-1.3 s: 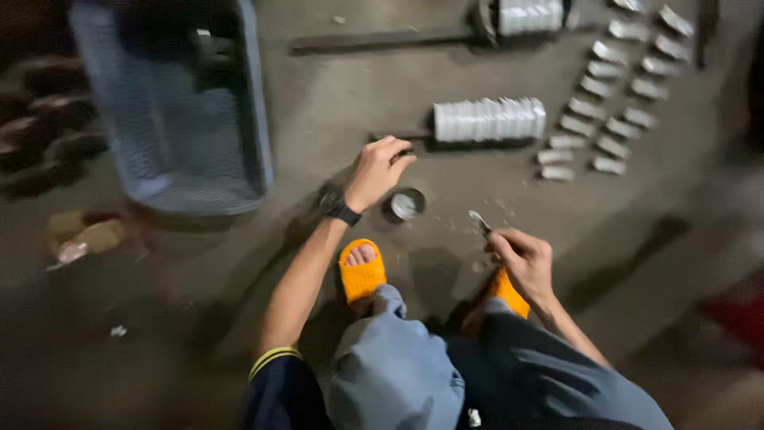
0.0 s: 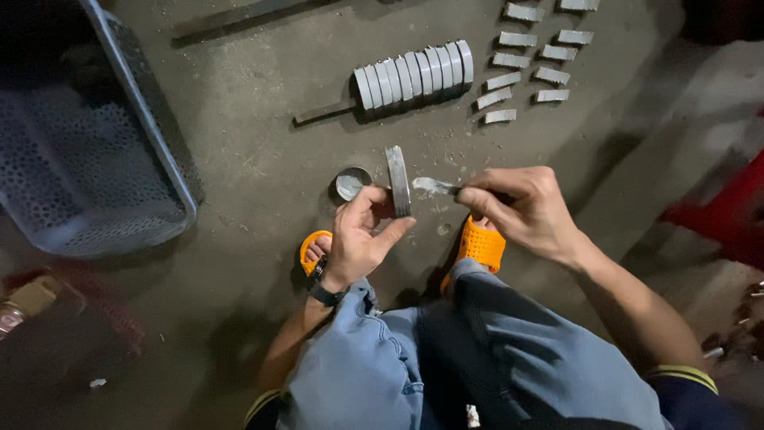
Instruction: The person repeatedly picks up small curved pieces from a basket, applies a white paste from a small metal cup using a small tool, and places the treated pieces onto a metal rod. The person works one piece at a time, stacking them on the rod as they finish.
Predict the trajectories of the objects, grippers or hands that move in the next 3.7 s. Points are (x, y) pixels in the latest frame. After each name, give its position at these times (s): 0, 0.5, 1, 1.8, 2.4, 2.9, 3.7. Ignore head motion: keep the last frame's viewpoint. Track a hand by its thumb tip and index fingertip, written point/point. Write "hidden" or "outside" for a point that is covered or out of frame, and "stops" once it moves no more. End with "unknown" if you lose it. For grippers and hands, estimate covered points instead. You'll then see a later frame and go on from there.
small flat metal spatula: (438, 188) (429, 183) (423, 206) (442, 190) (448, 190) (406, 195) (413, 169)
curved metal piece: (398, 182) (403, 185) (403, 187) (425, 211) (336, 96) (344, 89) (344, 89)
left hand: (416, 222)/(396, 207) (421, 222)/(401, 210) (418, 224)/(398, 214) (418, 239)/(411, 226) (347, 123)/(339, 113) (269, 126)/(265, 123) (224, 199)/(224, 199)
right hand: (460, 193)/(457, 201) (452, 190)/(456, 198) (447, 207)/(452, 208) (462, 197)/(468, 208) (456, 199)/(454, 204) (417, 204)/(420, 209) (428, 175)/(431, 166)

